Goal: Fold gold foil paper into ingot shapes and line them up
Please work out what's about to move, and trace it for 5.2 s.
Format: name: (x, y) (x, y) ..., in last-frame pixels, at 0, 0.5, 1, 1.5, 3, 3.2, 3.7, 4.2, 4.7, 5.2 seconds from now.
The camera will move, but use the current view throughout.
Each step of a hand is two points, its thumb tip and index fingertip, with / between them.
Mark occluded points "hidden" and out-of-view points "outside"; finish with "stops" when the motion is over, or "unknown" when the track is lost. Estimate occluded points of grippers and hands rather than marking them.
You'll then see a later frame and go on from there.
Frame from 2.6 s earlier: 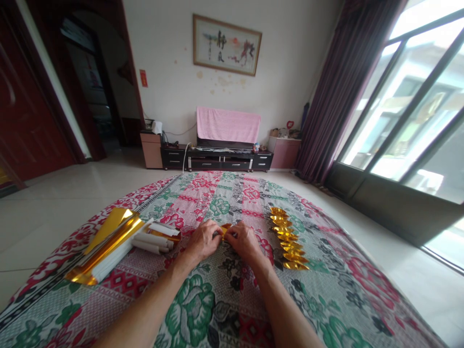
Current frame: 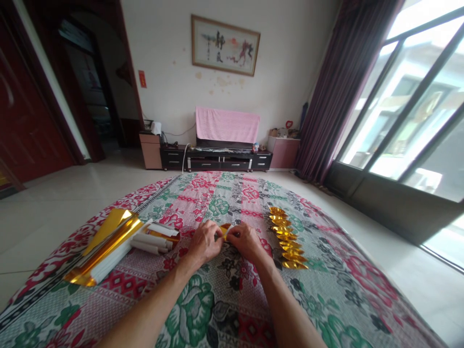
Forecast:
right hand: (230, 235)/(227, 237) (229, 235)/(227, 237) (228, 235)/(226, 236) (229, 235)/(226, 236) (224, 236)/(227, 237) (223, 237)/(227, 237) (224, 236)/(226, 237) (229, 235)/(226, 237) (238, 230)/(230, 221) (233, 235)/(225, 221)

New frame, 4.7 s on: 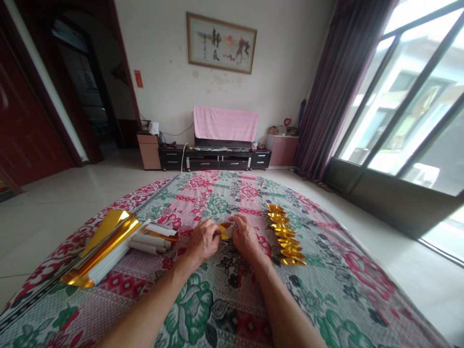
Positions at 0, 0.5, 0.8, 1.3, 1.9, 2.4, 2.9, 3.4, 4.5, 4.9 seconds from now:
right hand: (236, 228)/(228, 219) (232, 233)/(223, 220) (230, 235)/(222, 231) (229, 236)/(222, 234) (233, 241)/(220, 234) (231, 239)/(220, 232) (227, 240)/(219, 237) (233, 239)/(223, 233) (226, 236)/(222, 238) (225, 234)/(223, 238)

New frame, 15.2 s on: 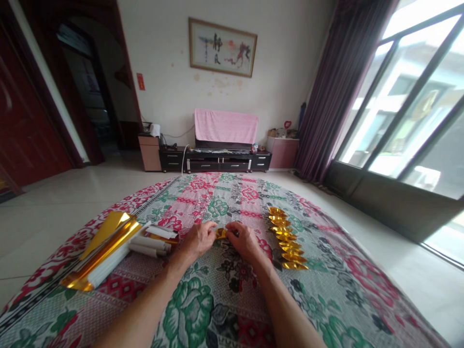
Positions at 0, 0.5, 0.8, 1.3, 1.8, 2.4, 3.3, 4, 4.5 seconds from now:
small folded gold foil paper: (221, 233) (220, 233) (220, 234) (221, 234) (221, 234) (220, 229) (222, 228) (222, 229) (221, 224)
left hand: (212, 232)/(217, 226) (212, 232)/(217, 226) (212, 233)/(217, 228) (214, 233)/(213, 233) (214, 233)/(215, 234) (214, 228)/(222, 227) (217, 229)/(219, 211) (214, 226)/(221, 223) (216, 227)/(221, 223)

